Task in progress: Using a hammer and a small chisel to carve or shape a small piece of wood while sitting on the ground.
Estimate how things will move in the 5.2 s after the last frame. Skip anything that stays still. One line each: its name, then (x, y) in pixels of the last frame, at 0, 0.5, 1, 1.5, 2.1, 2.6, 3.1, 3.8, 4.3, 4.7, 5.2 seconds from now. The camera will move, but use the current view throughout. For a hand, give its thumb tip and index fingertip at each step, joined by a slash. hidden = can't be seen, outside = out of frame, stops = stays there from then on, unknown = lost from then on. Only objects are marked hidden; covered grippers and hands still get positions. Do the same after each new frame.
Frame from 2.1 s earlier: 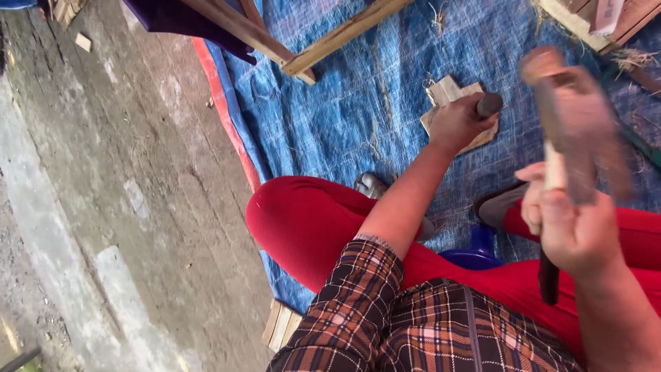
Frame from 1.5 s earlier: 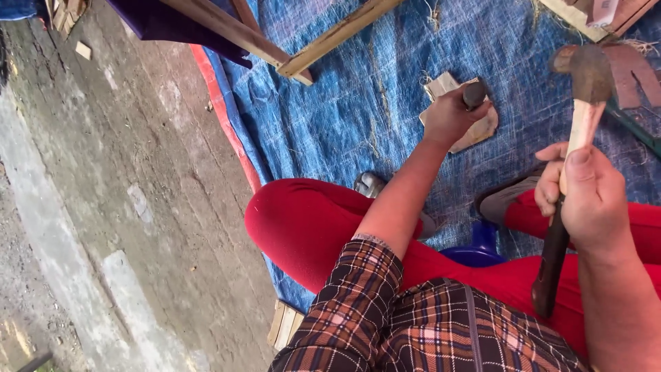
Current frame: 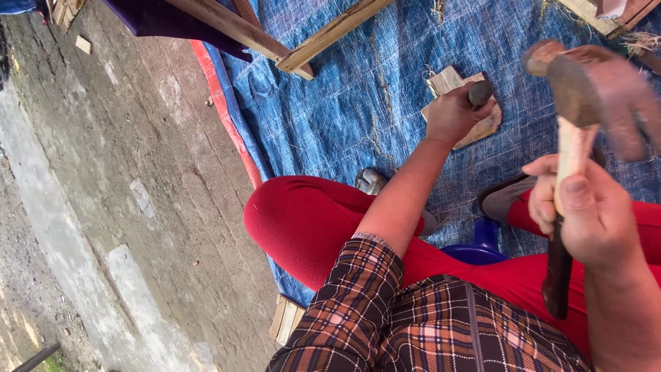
claw hammer with black grip: (572, 160) (545, 157) (568, 148) (564, 149) (558, 150) (562, 155) (532, 147) (579, 152) (590, 165) (544, 156) (553, 164)
left hand: (491, 102)/(482, 93) (491, 106)/(483, 96) (483, 112)/(477, 97) (486, 113)/(481, 93) (483, 114)/(482, 91) (482, 117)/(485, 90) (483, 120)/(485, 104) (481, 121)/(485, 98) (485, 120)/(486, 97) (487, 124)/(490, 105) (483, 125)/(484, 110)
right hand: (564, 175)/(532, 169) (536, 172)/(511, 171) (570, 145)/(540, 154) (566, 144)/(536, 153) (559, 145)/(530, 155) (561, 159)/(531, 161) (533, 162)/(509, 167) (577, 155)/(543, 161) (589, 171)/(549, 167) (542, 172)/(517, 171) (550, 173)/(524, 173)

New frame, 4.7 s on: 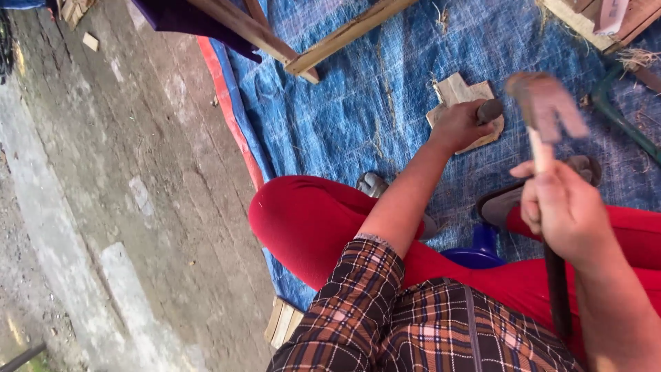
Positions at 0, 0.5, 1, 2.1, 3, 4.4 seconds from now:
claw hammer with black grip: (543, 165) (552, 174) (551, 172) (551, 168) (546, 169) (525, 159)
small chisel with dark handle: (484, 114) (481, 119) (471, 118) (455, 98) (454, 95) (461, 102)
left hand: (487, 135)/(489, 116) (483, 136)/(484, 121) (475, 130)/(475, 111) (469, 106)/(455, 91) (462, 104)/(459, 80) (467, 116)/(467, 91)
right hand: (541, 181)/(517, 180) (549, 183)/(524, 182) (553, 164)/(525, 173) (546, 166)/(524, 172) (539, 169)/(521, 173) (516, 168)/(494, 161)

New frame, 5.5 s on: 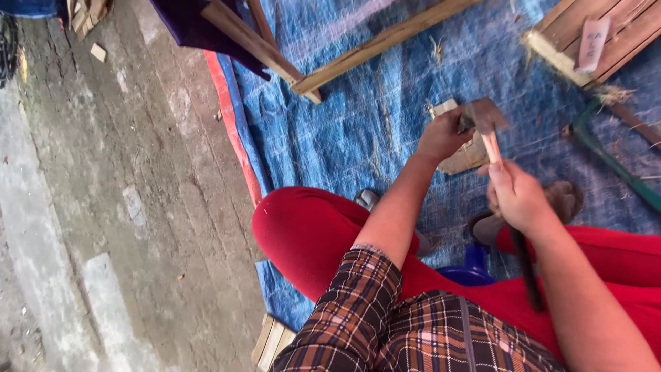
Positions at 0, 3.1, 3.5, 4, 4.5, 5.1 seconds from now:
claw hammer with black grip: (497, 168) (481, 234) (482, 216) (535, 192) (537, 173) (510, 170)
small chisel with dark handle: (464, 124) (438, 145) (433, 115) (443, 138) (446, 130) (451, 131)
left hand: (470, 136)/(468, 113) (449, 152)/(444, 136) (447, 125)/(438, 106) (456, 144)/(447, 131) (454, 135)/(451, 121) (458, 138)/(453, 120)

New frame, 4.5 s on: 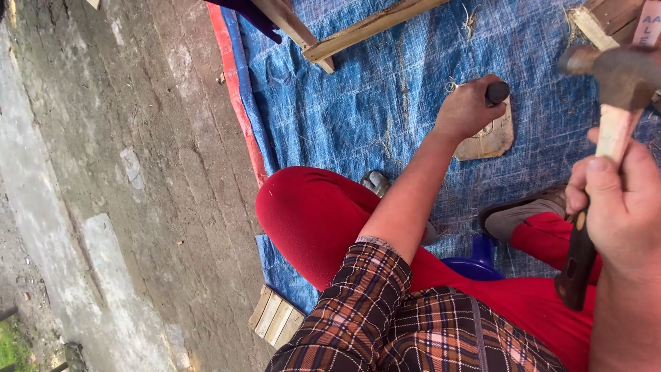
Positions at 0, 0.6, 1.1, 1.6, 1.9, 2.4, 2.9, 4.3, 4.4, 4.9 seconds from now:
claw hammer with black grip: (606, 160) (577, 152) (611, 157) (606, 163) (566, 154) (552, 162) (559, 158) (607, 165) (612, 166) (581, 166)
small chisel with dark handle: (493, 97) (497, 100) (501, 94) (505, 94) (505, 99) (506, 102) (505, 101) (500, 103) (500, 102) (495, 105)
left hand: (500, 105)/(501, 87) (504, 108)/(503, 88) (505, 109)/(506, 88) (506, 113)/(508, 95) (506, 116)/(510, 96) (509, 116)/(512, 97) (505, 117)/(510, 94) (506, 114)/(506, 91) (507, 113)/(506, 90) (501, 116)/(502, 93)
right hand: (599, 164)/(596, 135) (565, 159)/(560, 142) (590, 167)/(584, 154) (581, 174)/(576, 155) (552, 161)/(556, 162) (549, 162)/(561, 161) (554, 162)/(557, 158) (596, 167)/(582, 162) (600, 171)/(585, 165) (564, 174)/(566, 165)

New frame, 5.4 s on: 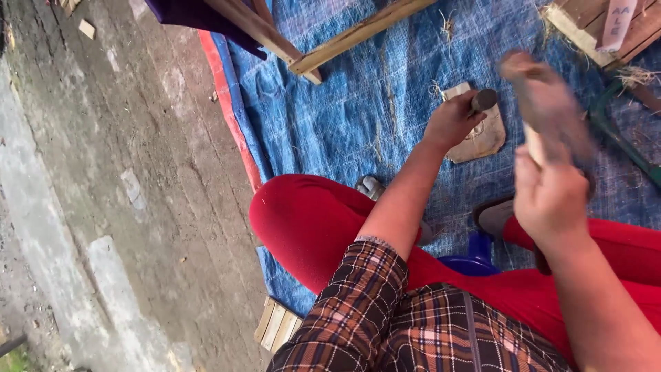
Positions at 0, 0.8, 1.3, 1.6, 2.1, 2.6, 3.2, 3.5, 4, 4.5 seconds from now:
claw hammer with black grip: (539, 153) (565, 145) (563, 147) (532, 143) (540, 140) (537, 146) (562, 150) (562, 150) (566, 151) (570, 152)
right hand: (526, 163)/(528, 152) (545, 156)/(543, 149) (543, 161)/(536, 146) (519, 152)/(530, 148) (527, 153)/(537, 144) (526, 151)/(537, 147) (548, 152)/(543, 151) (549, 153)/(544, 152) (553, 155)/(546, 153) (555, 156)/(549, 153)

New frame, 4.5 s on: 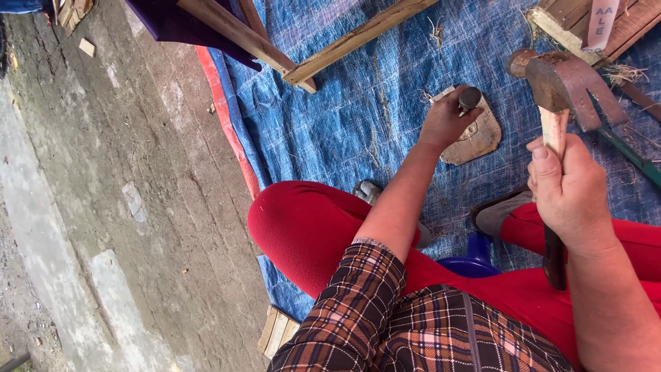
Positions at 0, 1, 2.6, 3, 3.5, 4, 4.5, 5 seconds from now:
claw hammer with black grip: (554, 147) (531, 142) (655, 174) (653, 205) (621, 170) (601, 150) (602, 151) (596, 147)
small chisel with dark handle: (466, 103) (477, 97) (418, 127) (387, 123) (405, 111) (409, 108) (407, 109) (417, 110)
paddle-shaped carved wood piece: (468, 129) (468, 129) (470, 121) (439, 122) stops
left hand: (481, 111)/(474, 92) (484, 110)/(478, 96) (433, 133)/(430, 133) (406, 122)/(399, 132) (424, 115)/(413, 106) (426, 111)/(419, 106) (425, 113)/(417, 105) (433, 114)/(424, 103)
right hand: (540, 151)/(534, 149) (522, 153)/(526, 145) outside/(656, 222) outside/(621, 200) unknown

